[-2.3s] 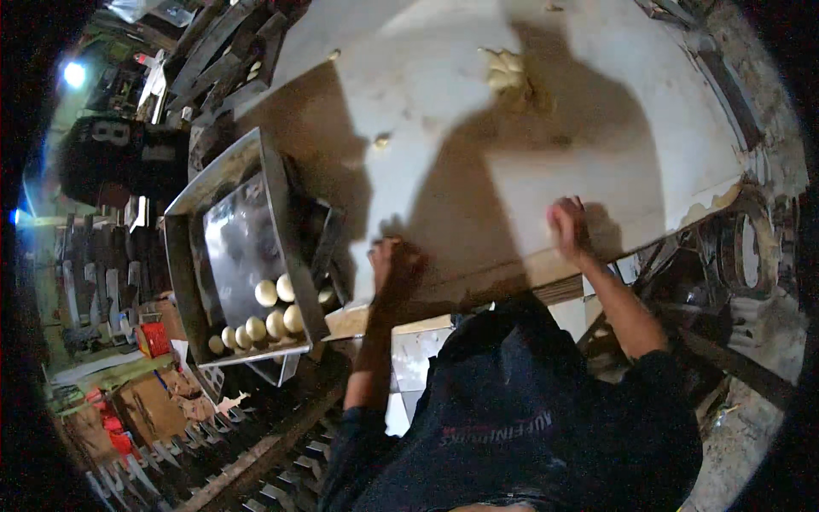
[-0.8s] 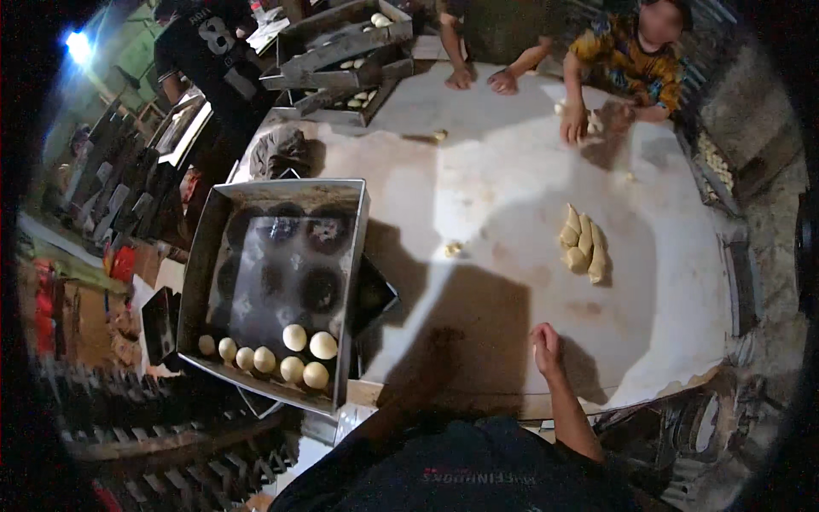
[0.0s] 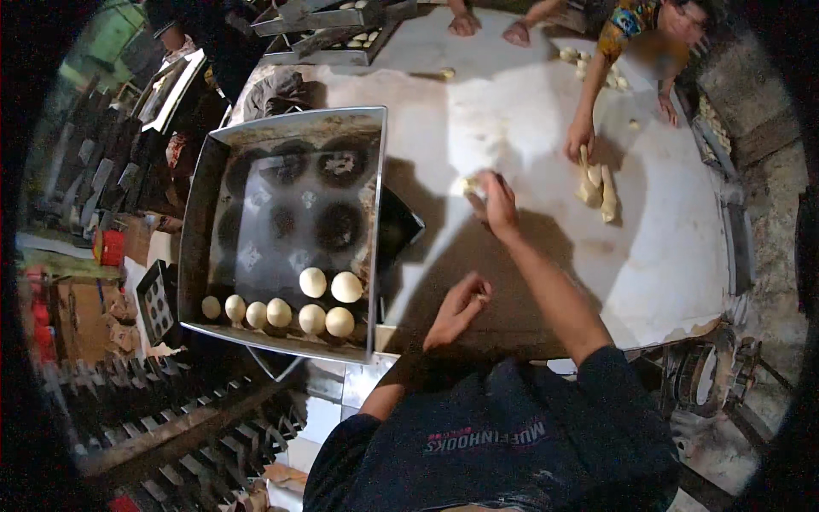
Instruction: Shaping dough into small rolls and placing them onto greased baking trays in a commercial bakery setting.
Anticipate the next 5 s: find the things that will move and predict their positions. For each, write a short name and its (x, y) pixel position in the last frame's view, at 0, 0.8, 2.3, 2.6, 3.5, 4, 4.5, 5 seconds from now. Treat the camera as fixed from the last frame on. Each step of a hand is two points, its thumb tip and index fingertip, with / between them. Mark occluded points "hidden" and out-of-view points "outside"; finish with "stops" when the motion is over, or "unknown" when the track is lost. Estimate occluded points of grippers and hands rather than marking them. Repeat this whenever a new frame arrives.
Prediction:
dough ball: hidden (469, 275) (258, 279) stops
dough ball: hidden (553, 284) (289, 274) stops
dough ball: hidden hidden hidden hidden (504, 223) (474, 296) (434, 276) (430, 271)
dough ball: hidden hidden hidden hidden hidden (505, 278) (597, 310) (590, 280)
left hand: (490, 296)/(489, 293) (474, 268)/(464, 262) (354, 302)/(337, 282) (559, 218)/(560, 207) (506, 224)/(502, 224) (491, 296)/(465, 276) (460, 284)/(453, 255) (443, 265)/(440, 258)
right hand: (483, 182)/(479, 175) (547, 278)/(551, 274) (452, 233)/(455, 231) (599, 282)/(601, 283) (613, 255)/(614, 261) (507, 283)/(509, 270) (585, 306)/(592, 293) (570, 273)/(574, 266)

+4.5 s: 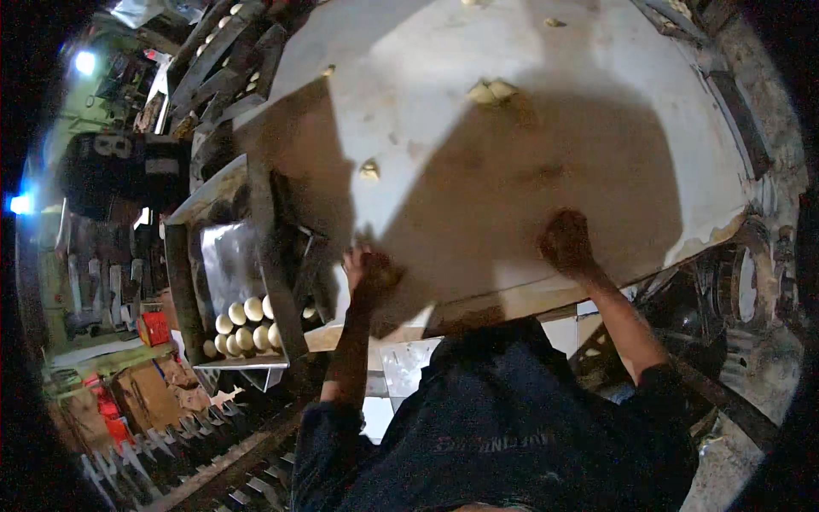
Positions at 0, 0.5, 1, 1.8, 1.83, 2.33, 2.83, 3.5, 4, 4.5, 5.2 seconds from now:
dough ball: (370, 269) (362, 265) (348, 252) hidden hidden hidden hidden hidden (359, 257) (369, 246) (242, 310)
dough ball: (563, 238) (537, 206) (516, 175) (448, 270) (434, 267) hidden hidden hidden (523, 215) (520, 195) (249, 284)
left hand: (401, 265)/(380, 242) (371, 256)/(369, 250) (364, 242)/(359, 234) (391, 281)/(384, 240) (397, 280)/(389, 243) (427, 316)/(435, 300) (417, 269)/(415, 248) (394, 170)/(379, 160) (365, 246)/(363, 230) (376, 232)/(376, 230) (210, 333)/(200, 316)
right hand: (545, 238)/(551, 221) (509, 210)/(511, 200) (500, 166)/(503, 164) (435, 258)/(435, 258) (424, 258)/(426, 258) (375, 149)/(380, 152) (424, 243)/(437, 244) (526, 196)/(537, 203) (511, 215)/(515, 206) (508, 186)/(512, 182) (252, 271)/(257, 257)

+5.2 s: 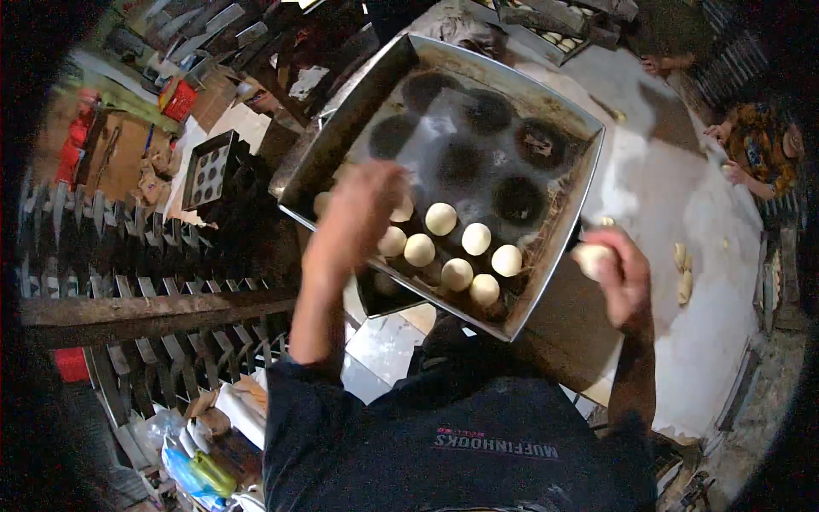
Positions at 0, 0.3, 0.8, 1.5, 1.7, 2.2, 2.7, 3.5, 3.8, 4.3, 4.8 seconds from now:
dough ball: (422, 207) (339, 171) stops
dough ball: (592, 260) (373, 181) stops
dough ball: hidden hidden hidden hidden hidden (574, 327) (594, 326) (541, 321) (560, 269) (564, 259) hidden
dough ball: hidden hidden hidden hidden hidden (593, 325) (654, 342) (621, 371) (641, 332) (648, 324) (600, 325)
left hand: (391, 201)/(401, 171) (325, 181)/(311, 137) (631, 345)/(633, 333) (625, 282)/(634, 262) (596, 282)/(587, 262) (588, 332)/(589, 317) (596, 329)/(592, 314) (560, 304)/(562, 293) (568, 278)/(572, 257) (577, 256)/(577, 249) (593, 316)/(599, 309)
right hand: (602, 253)/(592, 236) (399, 208)/(384, 185) (630, 320)/(630, 326) (647, 301)/(660, 291) (659, 290)/(672, 278) (599, 328)/(586, 313) (667, 341)/(670, 339) (619, 365)/(622, 364) (642, 325)/(645, 324) (648, 312)/(651, 314) (615, 303)/(606, 307)

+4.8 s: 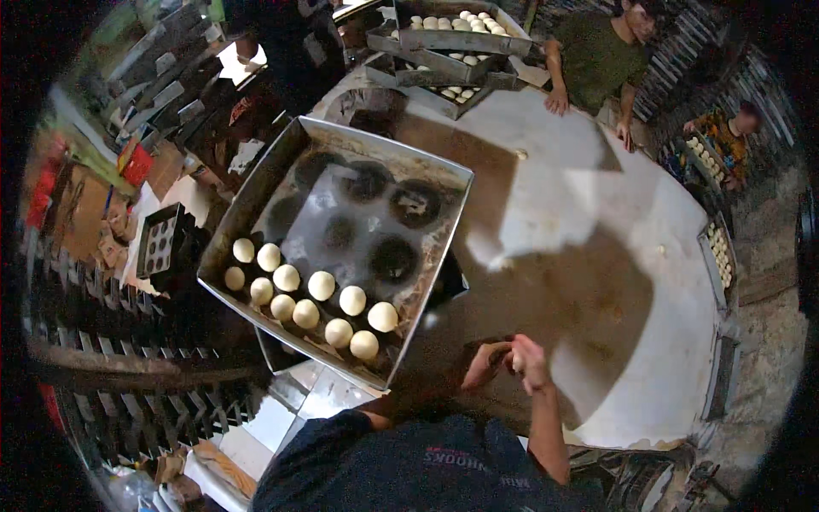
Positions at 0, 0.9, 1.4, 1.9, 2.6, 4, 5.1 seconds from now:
dough ball: hidden hidden (482, 315) (486, 323) hidden (356, 261) (356, 261)
dough ball: (518, 360) (558, 385) (546, 361) (566, 347) (401, 293) (399, 277) (399, 277)
dough ball: (608, 305) (608, 305) (608, 305) (608, 305) (608, 305) hidden (455, 333)
dough ball: (618, 313) (618, 313) (618, 313) (618, 313) (618, 313) (627, 352) (588, 359)
left hand: (511, 353)/(519, 344) (505, 294)/(485, 266) (489, 317)/(490, 304) (473, 330)/(480, 315) (357, 274)/(368, 245) (488, 330)/(486, 331) (466, 324)/(472, 313)
right hand: (530, 336)/(522, 341) (547, 375)/(552, 366) (549, 352)/(558, 347) (557, 329)/(560, 326) (399, 292)/(403, 272) (636, 339)/(632, 343) (588, 345)/(592, 346)

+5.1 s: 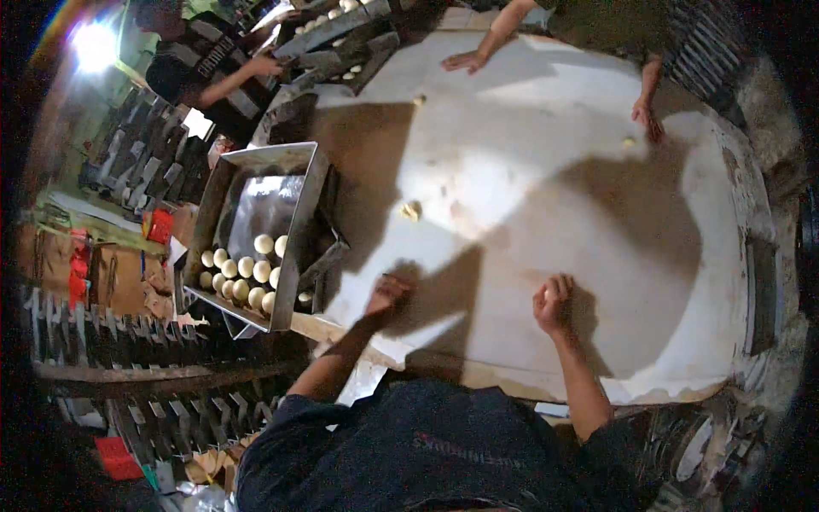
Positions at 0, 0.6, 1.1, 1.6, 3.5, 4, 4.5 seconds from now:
dough ball: (392, 292) hidden hidden hidden (461, 327) (399, 291) (390, 284)
dough ball: (548, 298) hidden hidden hidden (514, 310) (531, 316) (537, 295)
small ragged dough lump: (411, 210) (414, 212) (410, 287) (491, 302) (432, 241) stops
left hand: (401, 281)/(406, 269) (417, 296)/(418, 286) (423, 288)/(428, 286) (488, 302)/(491, 293) (478, 323)/(475, 317) (421, 294)/(417, 279) (411, 282)/(405, 267)
right hand: (542, 282)/(547, 282) (444, 209)/(445, 205) (430, 292)/(435, 287) (496, 297)/(503, 305) (506, 293)/(514, 297) (516, 313)/(529, 298) (526, 292)/(528, 279)

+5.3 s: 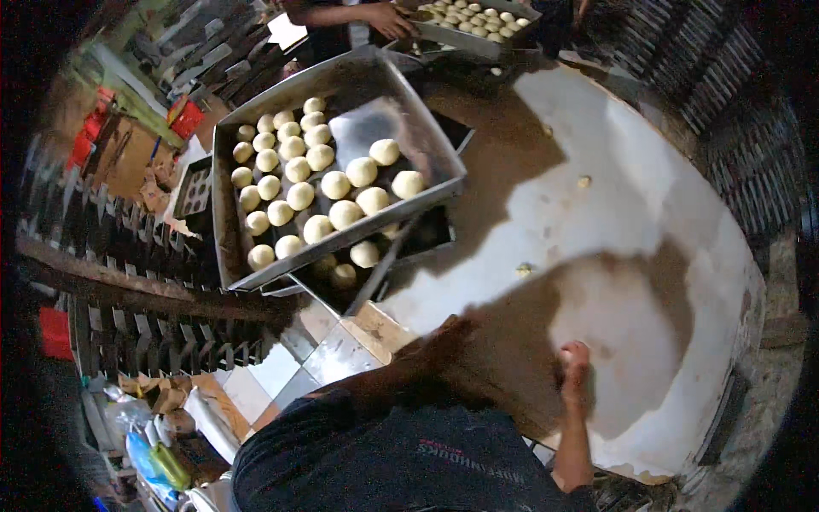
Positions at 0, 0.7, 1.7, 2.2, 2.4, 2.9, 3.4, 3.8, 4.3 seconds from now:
dough ball: (412, 224) (353, 139) stops
dough ball: (567, 358) (372, 128) (386, 125) stops
tiny dough scrap: (548, 131) (548, 131) (548, 131) (585, 149) (534, 165) (545, 343) (561, 312) (573, 316) (572, 326)
left hand: (472, 337)/(481, 322) (324, 162)/(333, 116) unknown
right hand: (566, 350)/(568, 348) (368, 136)/(369, 118) (568, 194)/(574, 191) (565, 148)/(567, 147) (535, 167)/(547, 161) (532, 330)/(542, 331) (551, 297)/(555, 293) (566, 302)/(571, 299) (557, 304)/(556, 301)

